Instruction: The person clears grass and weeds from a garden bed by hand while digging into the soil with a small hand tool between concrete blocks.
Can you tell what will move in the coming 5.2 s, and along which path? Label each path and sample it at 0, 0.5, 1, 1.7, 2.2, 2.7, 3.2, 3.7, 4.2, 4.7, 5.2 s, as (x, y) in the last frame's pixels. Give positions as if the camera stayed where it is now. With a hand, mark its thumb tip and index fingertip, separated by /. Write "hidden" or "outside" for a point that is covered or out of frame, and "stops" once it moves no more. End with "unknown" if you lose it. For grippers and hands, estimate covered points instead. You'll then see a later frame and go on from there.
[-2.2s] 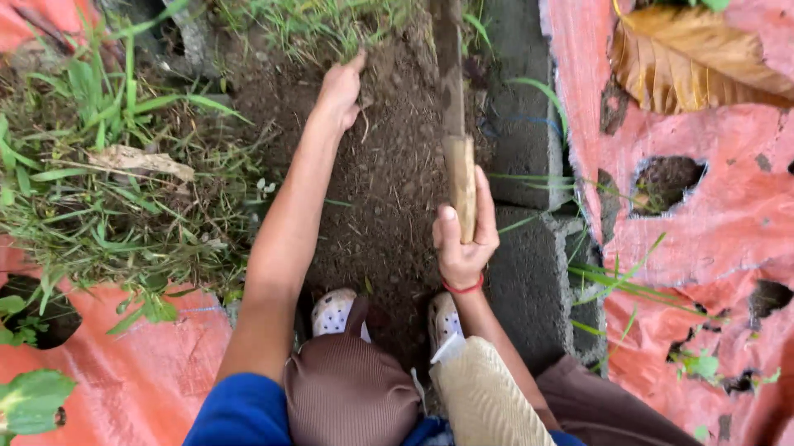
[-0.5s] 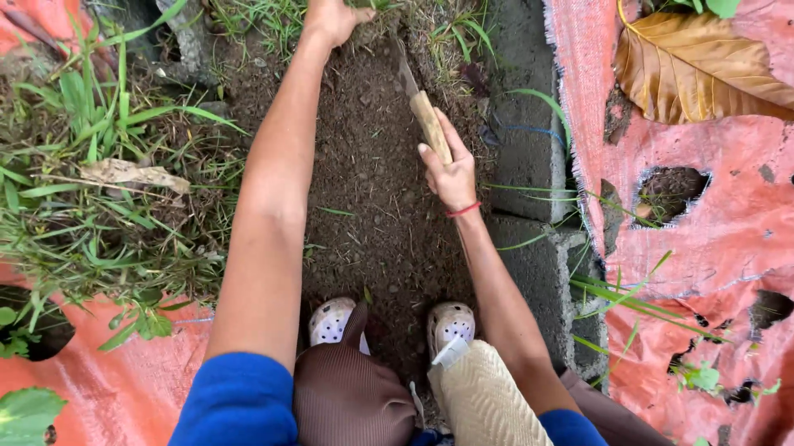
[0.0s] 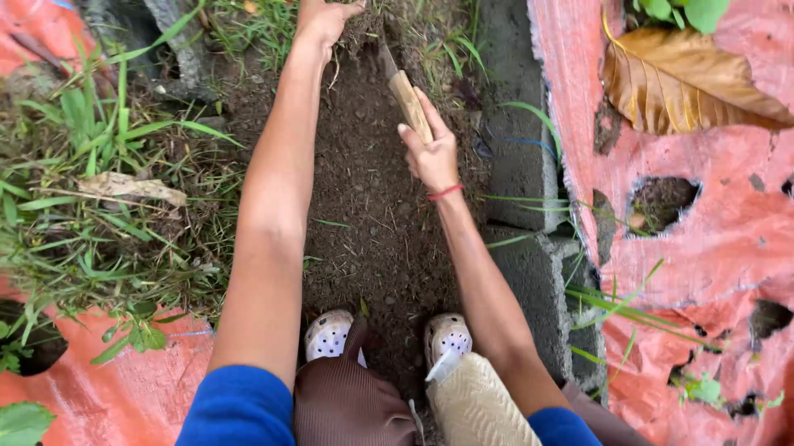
wooden-handled machete knife: (397, 74) (443, 158) (428, 163) (399, 186) (403, 188) (436, 186) (440, 140) (445, 151) (404, 133) (421, 153) (398, 162)
small tuft of green grass: (350, 12) (344, 70) (322, 72) (322, 91) (326, 79) (378, 130) (386, 32) (342, 1) (5, 177) hidden hidden
left hand: (361, 4)/outside (356, 80)/(362, 75) (340, 88)/(352, 97) (335, 92)/(341, 110) (346, 90)/(338, 93) (367, 132)/(364, 128) (372, 31)/(378, 22) (352, 19)/outside (96, 192)/outside (328, 71)/(340, 60) (297, 72)/(285, 59)
right hand: (408, 129)/(423, 94) (442, 225)/(465, 190) (409, 243)/(433, 216) (394, 255)/(413, 228) (410, 245)/(426, 218) (440, 240)/(443, 219) (456, 190)/(445, 181) (464, 197)/(450, 191) (433, 176)/(416, 163) (448, 199)/(434, 185) (438, 208)/(420, 195)

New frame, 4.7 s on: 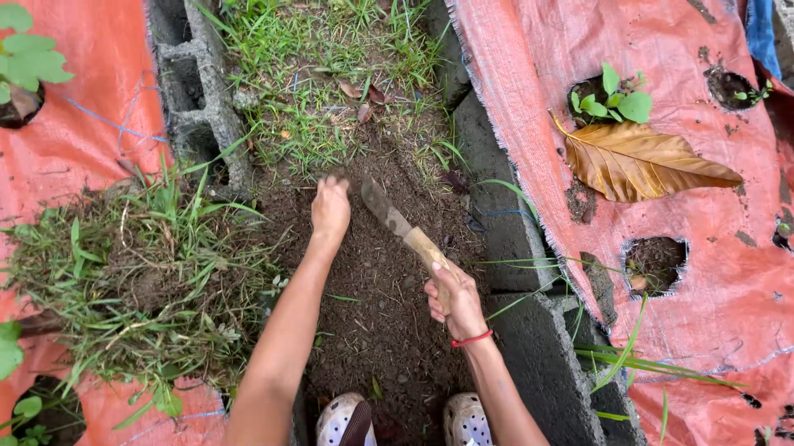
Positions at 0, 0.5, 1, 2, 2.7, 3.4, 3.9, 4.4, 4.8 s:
wooden-handled machete knife: (411, 233) (393, 241) (359, 222) (375, 247) (374, 242) (388, 244) (379, 229) (391, 260) (405, 247)
left hand: (342, 190)/(351, 182) (320, 190)/(312, 183) (314, 164)/(309, 158) (311, 163)/(305, 158) (311, 158)/(303, 148) (303, 173)/(296, 157) (310, 161)/(296, 152) (292, 202)/(287, 196) (330, 178)/(323, 171)
right hand: (436, 265)/(426, 259) (428, 273)/(415, 268) (381, 253)/(381, 239) (398, 276)/(391, 263) (391, 271)/(385, 258) (403, 283)/(409, 262) (399, 254)/(390, 245) (409, 299)/(411, 281) (425, 286)/(422, 273)

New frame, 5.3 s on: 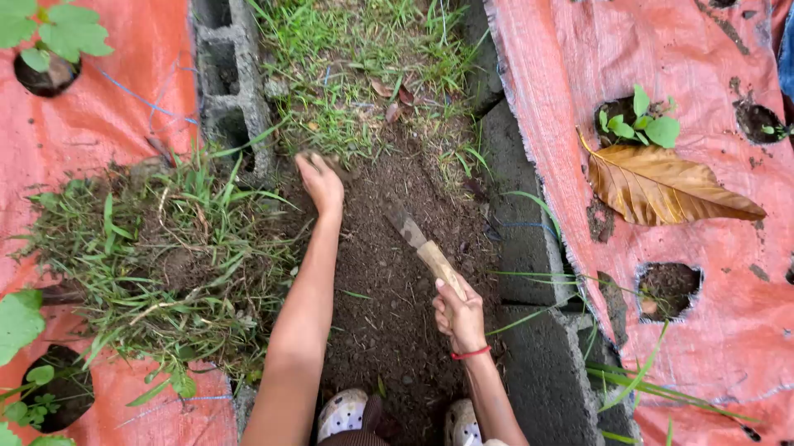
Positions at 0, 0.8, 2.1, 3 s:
left hand: (315, 154)/(315, 154) (356, 179)/(349, 176) (374, 154)/(366, 136) (363, 143)/(356, 134)
right hand: (439, 283)/(439, 267) (442, 288)/(445, 267) (450, 262)/(438, 252) (419, 271)/(429, 250)

